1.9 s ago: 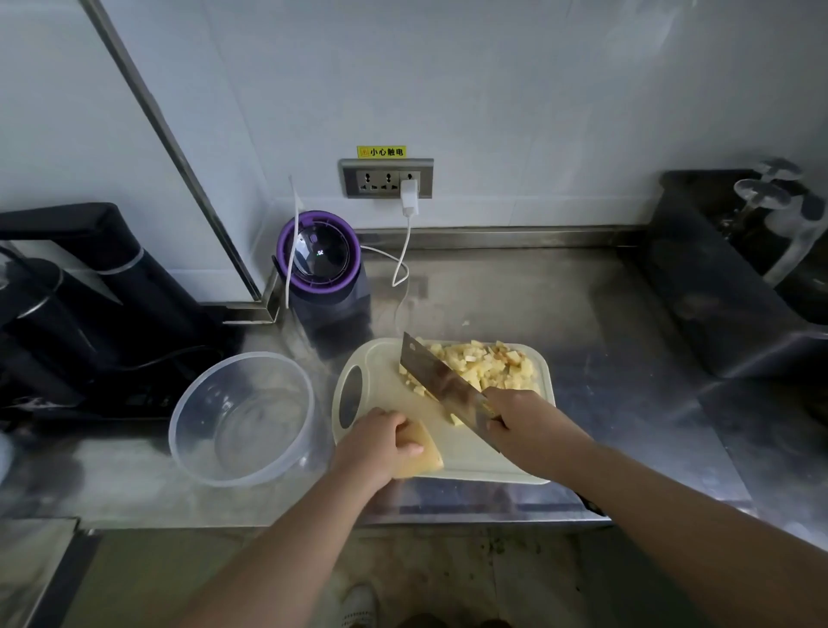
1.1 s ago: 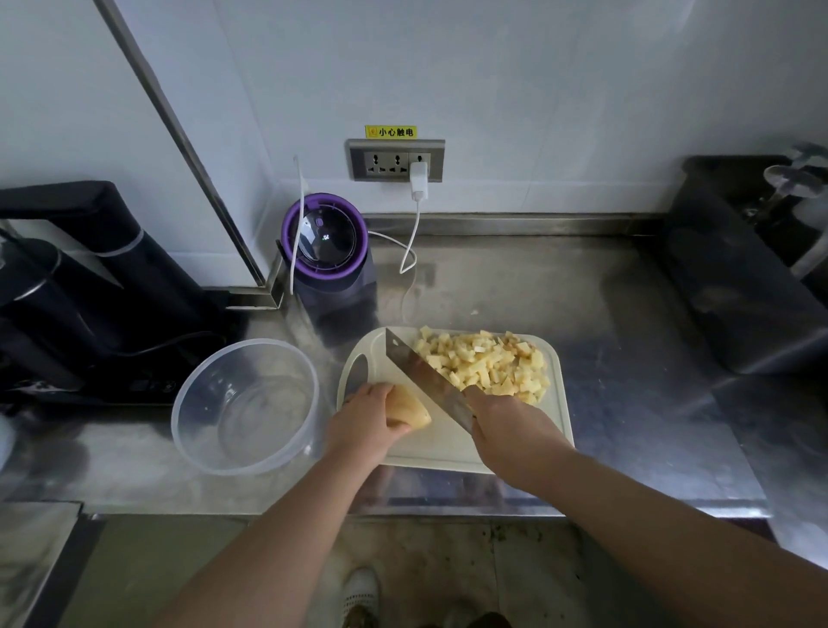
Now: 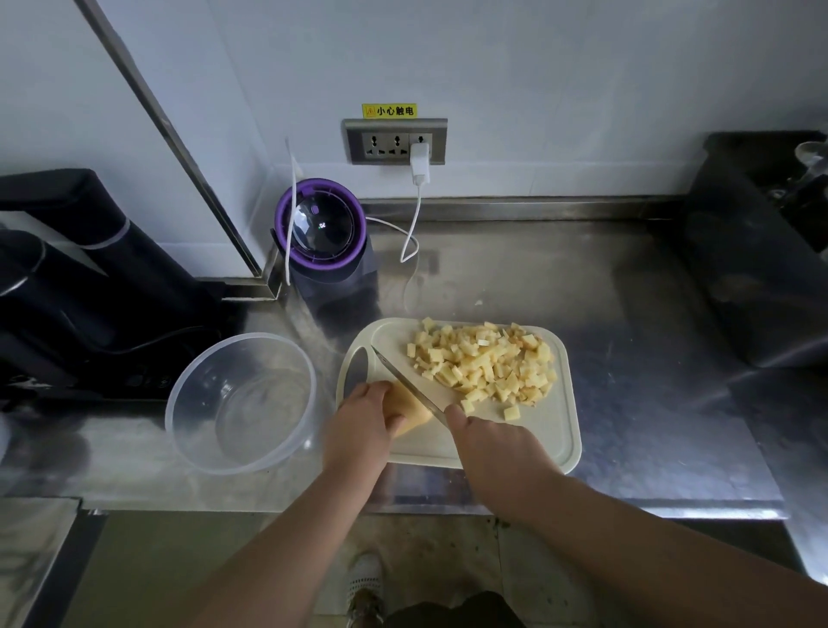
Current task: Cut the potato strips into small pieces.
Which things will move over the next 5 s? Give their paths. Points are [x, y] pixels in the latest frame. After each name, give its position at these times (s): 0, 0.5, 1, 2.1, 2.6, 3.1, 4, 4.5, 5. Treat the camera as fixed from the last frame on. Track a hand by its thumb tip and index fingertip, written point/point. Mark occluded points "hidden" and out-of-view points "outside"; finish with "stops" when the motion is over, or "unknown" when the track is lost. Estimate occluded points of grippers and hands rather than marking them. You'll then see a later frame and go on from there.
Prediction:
kitchen knife with black handle: [420, 391] [420, 392] [414, 394] [427, 406] [420, 393] [408, 401] [428, 415] [413, 393] [402, 402]
left hand: [401, 403]/[387, 372] [399, 403]/[386, 370] [395, 410]/[383, 381] [395, 405]/[384, 375] [393, 410]/[382, 384] [393, 412]/[381, 389] stops
right hand: [462, 447]/[446, 408] [460, 439]/[442, 404] [461, 439]/[440, 406] [456, 447]/[429, 400] [457, 430]/[438, 393] [447, 449]/[428, 402] [462, 471]/[424, 404] [455, 433]/[431, 394] [446, 455]/[419, 401]

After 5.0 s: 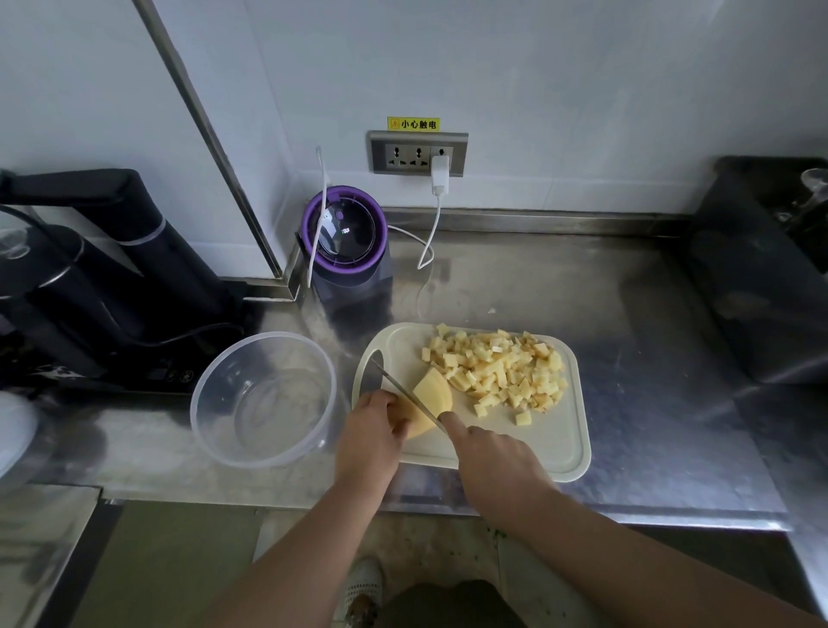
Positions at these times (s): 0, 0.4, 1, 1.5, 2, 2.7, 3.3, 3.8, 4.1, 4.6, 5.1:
kitchen knife with black handle: [420, 404] [425, 410] [433, 415] [450, 415] [443, 426] [461, 391] [429, 417] stops
left hand: [406, 415]/[395, 392] [408, 414]/[397, 393] [404, 414]/[394, 391] [409, 411]/[397, 386] [433, 367]/[420, 389] [392, 351]/[399, 336] [395, 414]/[392, 399] [395, 412]/[394, 393] [394, 411]/[393, 394] [395, 408]/[392, 393] [396, 415]/[388, 399]
right hand: [462, 457]/[438, 404] [454, 464]/[439, 410] [464, 459]/[433, 403] [470, 439]/[450, 398] [462, 440]/[440, 401] [478, 419]/[462, 389] [469, 450]/[449, 414] [464, 463]/[444, 412] [454, 466]/[439, 417] [460, 456]/[446, 421] [461, 459]/[439, 415]

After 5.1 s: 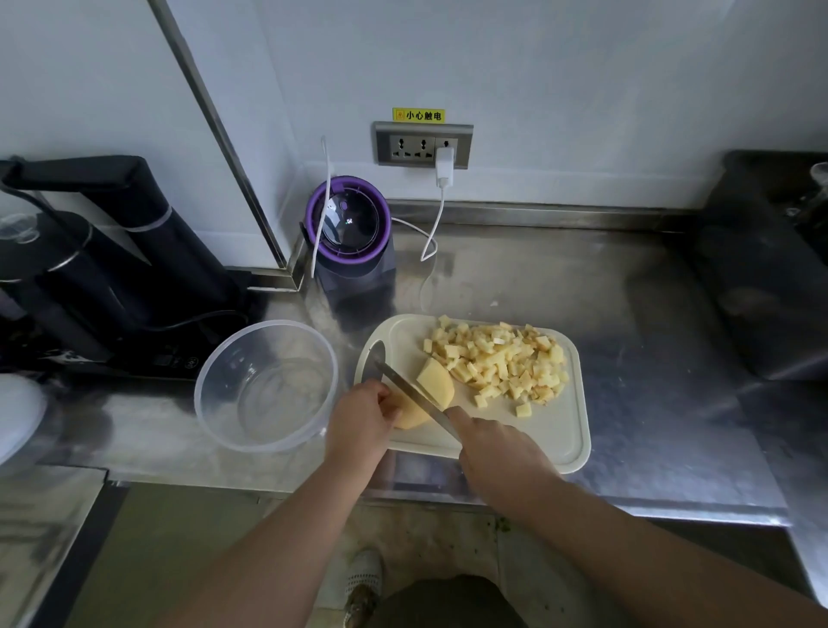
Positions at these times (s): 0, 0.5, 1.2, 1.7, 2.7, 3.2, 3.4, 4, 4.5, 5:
left hand: [397, 404]/[389, 389] [397, 404]/[392, 389] [396, 403]/[390, 391] [390, 407]/[386, 396] [410, 357]/[412, 370] [426, 394]/[409, 389] [428, 383]/[430, 372] [426, 398]/[437, 398] [437, 385]/[424, 390] [423, 389]/[425, 383]
right hand: [460, 448]/[440, 404] [455, 458]/[439, 409] [450, 454]/[434, 401] [450, 460]/[434, 411] [443, 460]/[433, 419] [447, 460]/[436, 417] [446, 458]/[434, 415] [448, 451]/[435, 410] stops

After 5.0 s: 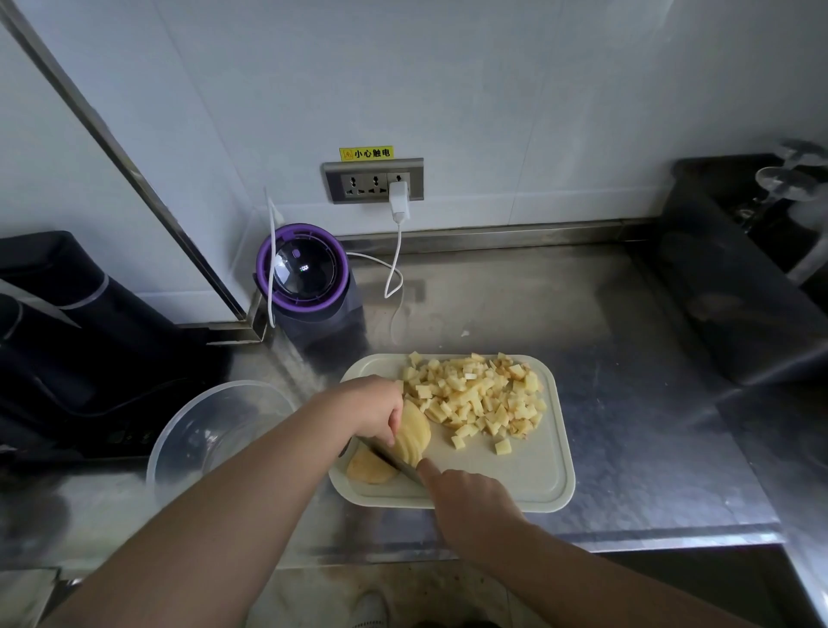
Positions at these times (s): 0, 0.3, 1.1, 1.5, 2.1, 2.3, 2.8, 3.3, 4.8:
kitchen knife with black handle: [400, 465] [404, 464] [418, 447] [405, 454] [394, 476] [391, 476] [402, 468] [394, 473] [393, 477]
left hand: [395, 437]/[398, 430] [387, 438]/[390, 429] [385, 365]/[385, 353] [354, 444]/[352, 431] [356, 463]/[357, 456] stops
right hand: [430, 502]/[409, 456] [432, 499]/[413, 453] [458, 481]/[434, 436] [445, 497]/[425, 450] [429, 521]/[412, 470] [421, 524]/[406, 475] [431, 503]/[414, 463] [429, 513]/[414, 467] [430, 515]/[409, 467]

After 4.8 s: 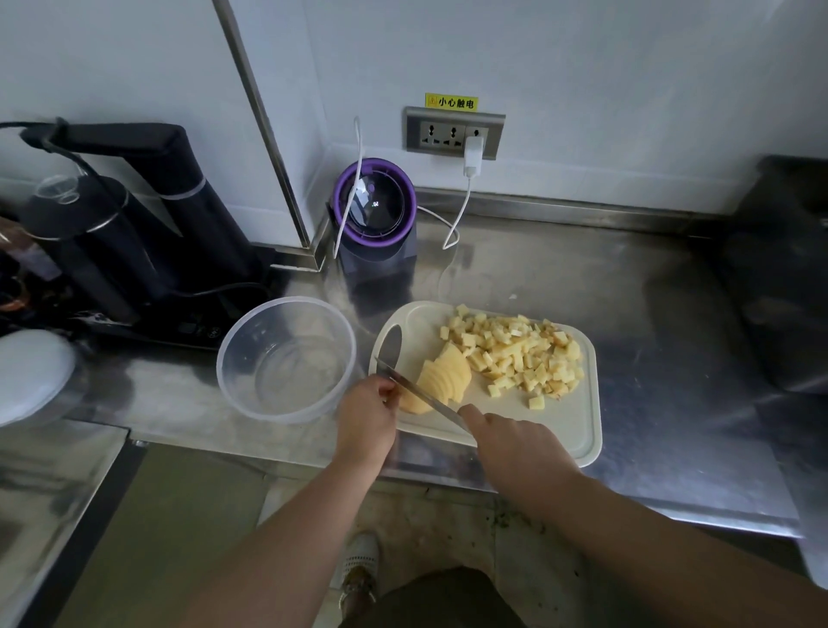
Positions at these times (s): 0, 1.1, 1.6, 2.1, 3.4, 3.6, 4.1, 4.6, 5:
kitchen knife with black handle: [436, 404] [441, 404] [438, 411] [442, 413] [438, 412] [443, 409] [468, 395] [483, 375] [515, 382]
peeled potato chunk: [419, 395] [420, 394] [422, 394] [421, 395] [421, 392] [421, 390] [442, 377] [433, 390] [435, 390]
left hand: [399, 389]/[397, 384] [401, 393]/[399, 387] [402, 392]/[400, 390] [401, 391]/[398, 389] [400, 393]/[397, 392] [397, 396]/[398, 393] [466, 369]/[460, 338] [445, 362]/[454, 357] [433, 374]/[455, 349]
right hand: [466, 442]/[452, 398] [472, 439]/[460, 404] [468, 453]/[453, 409] [464, 446]/[453, 414] [465, 444]/[453, 412] [469, 437]/[455, 403] [517, 413]/[474, 376] [542, 388]/[500, 359] [587, 410]/[542, 372]

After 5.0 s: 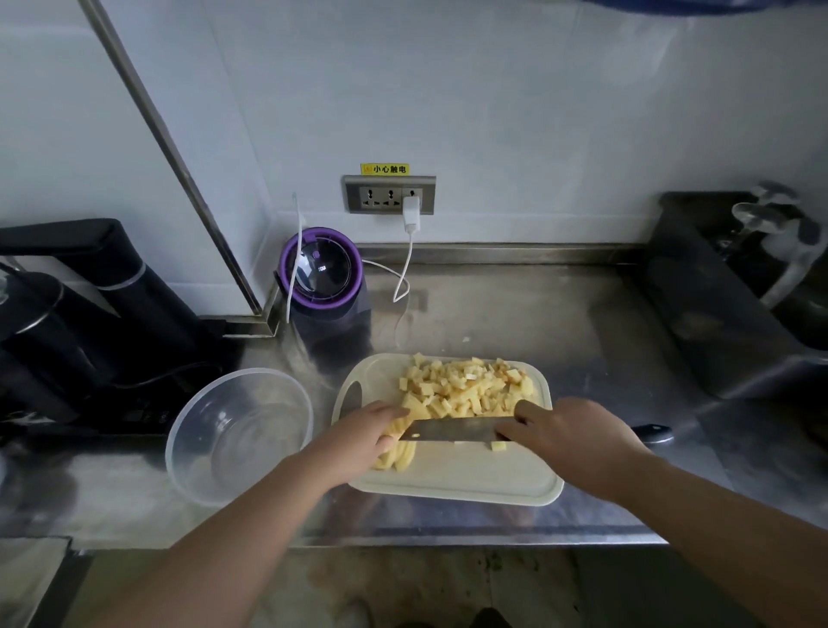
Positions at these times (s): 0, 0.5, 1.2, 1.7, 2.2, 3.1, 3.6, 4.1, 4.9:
kitchen knife with black handle: [472, 429] [476, 436] [491, 442] [457, 438] [437, 418] [484, 451] [458, 466] [453, 464] [449, 468]
peeled potato chunk: [397, 447] [396, 446] [395, 438] [388, 429] [378, 409] [381, 420] stops
left hand: [394, 431]/[413, 402] [386, 442]/[379, 428] [367, 415]/[361, 411] [394, 452]/[362, 400] [390, 422]/[354, 400] [410, 441]/[411, 419] [417, 447]/[409, 442] stops
right hand: [543, 448]/[496, 416] [512, 437]/[486, 426] [510, 449]/[495, 426] [480, 448]/[468, 433] [465, 425]/[452, 416] [517, 471]/[509, 458] [501, 509]/[479, 468] [496, 511]/[474, 464] [490, 516]/[470, 470]

